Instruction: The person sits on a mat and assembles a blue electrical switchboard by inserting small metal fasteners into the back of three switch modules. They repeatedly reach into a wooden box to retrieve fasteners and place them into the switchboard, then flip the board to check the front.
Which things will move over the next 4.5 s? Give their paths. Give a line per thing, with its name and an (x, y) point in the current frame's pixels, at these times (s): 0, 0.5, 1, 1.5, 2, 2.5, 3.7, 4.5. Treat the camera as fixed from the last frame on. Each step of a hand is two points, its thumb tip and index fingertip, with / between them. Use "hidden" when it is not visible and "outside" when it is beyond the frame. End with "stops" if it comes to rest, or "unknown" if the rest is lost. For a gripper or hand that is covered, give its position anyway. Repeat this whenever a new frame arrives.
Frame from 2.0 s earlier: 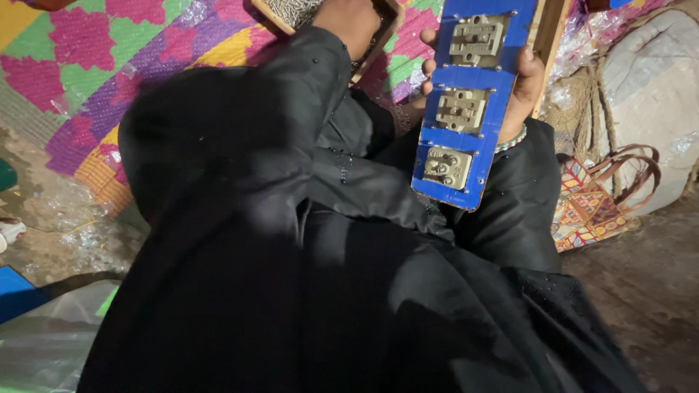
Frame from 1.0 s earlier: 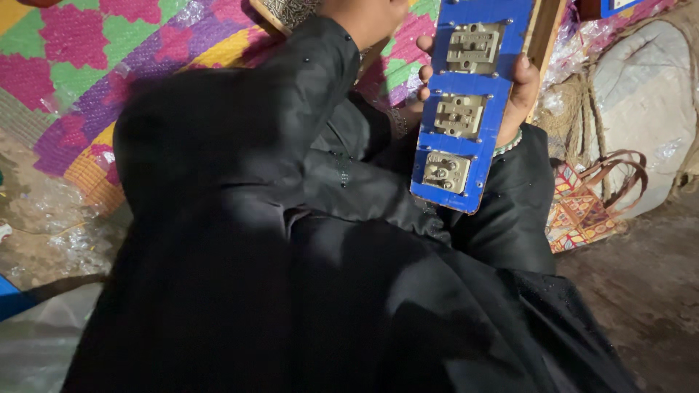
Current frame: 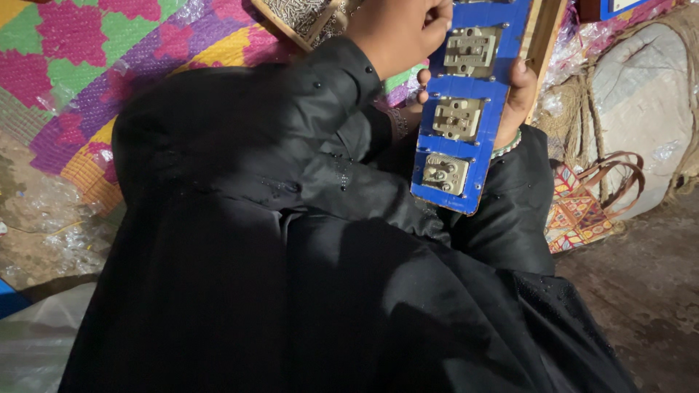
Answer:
blue switchboard panel with switch modules: (466, 87) (470, 87) (469, 87) (471, 87) (471, 87) (470, 88) (485, 79) (485, 78)
left hand: (447, 21)/(440, 24) (448, 21)/(455, 19) (445, 19)/(447, 4) (447, 20)/(446, 5) (446, 23)/(444, 10) (446, 24)/(445, 9) (449, 51)/(448, 37) (448, 70)/(460, 66)
right hand: (527, 61)/(453, 44) (533, 60)/(456, 49) (535, 59)/(454, 51) (534, 60)/(454, 49) (534, 61)/(455, 52) (534, 63)/(458, 50) (557, 57)/(493, 41) (554, 55)/(511, 40)

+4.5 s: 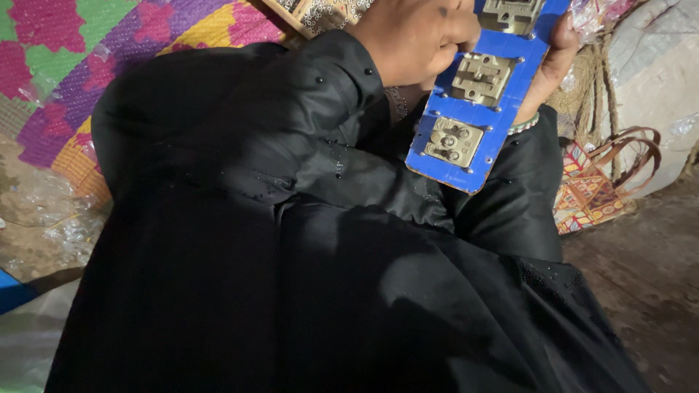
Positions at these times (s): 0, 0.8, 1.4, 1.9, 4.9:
blue switchboard panel with switch modules: (491, 52) (484, 58) (486, 60) (485, 58) (451, 76)
right hand: (569, 25)/(521, 9) (538, 44)/(530, 23) (537, 48)/(539, 32) (560, 39)/(529, 30) (488, 49)/(430, 27)

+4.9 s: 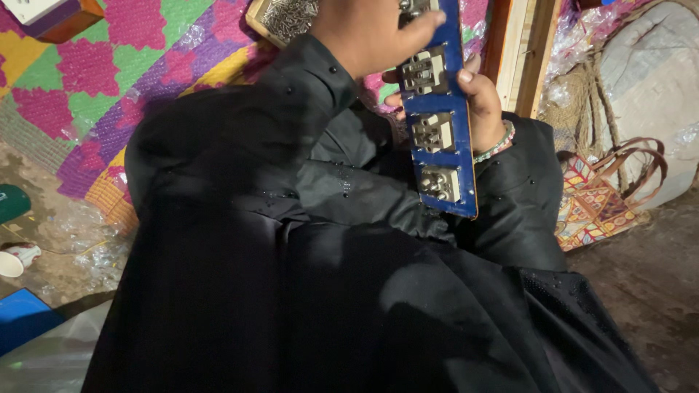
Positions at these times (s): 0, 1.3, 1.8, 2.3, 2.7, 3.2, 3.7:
blue switchboard panel with switch modules: (434, 98) (441, 90) (445, 86) (480, 67) (367, 101) (398, 134) (396, 154)
right hand: (463, 72)/(412, 57) (466, 54)/(442, 45) (465, 39)/(455, 23) (470, 63)/outside (386, 161)/(397, 81) (453, 69)/(476, 11) outside

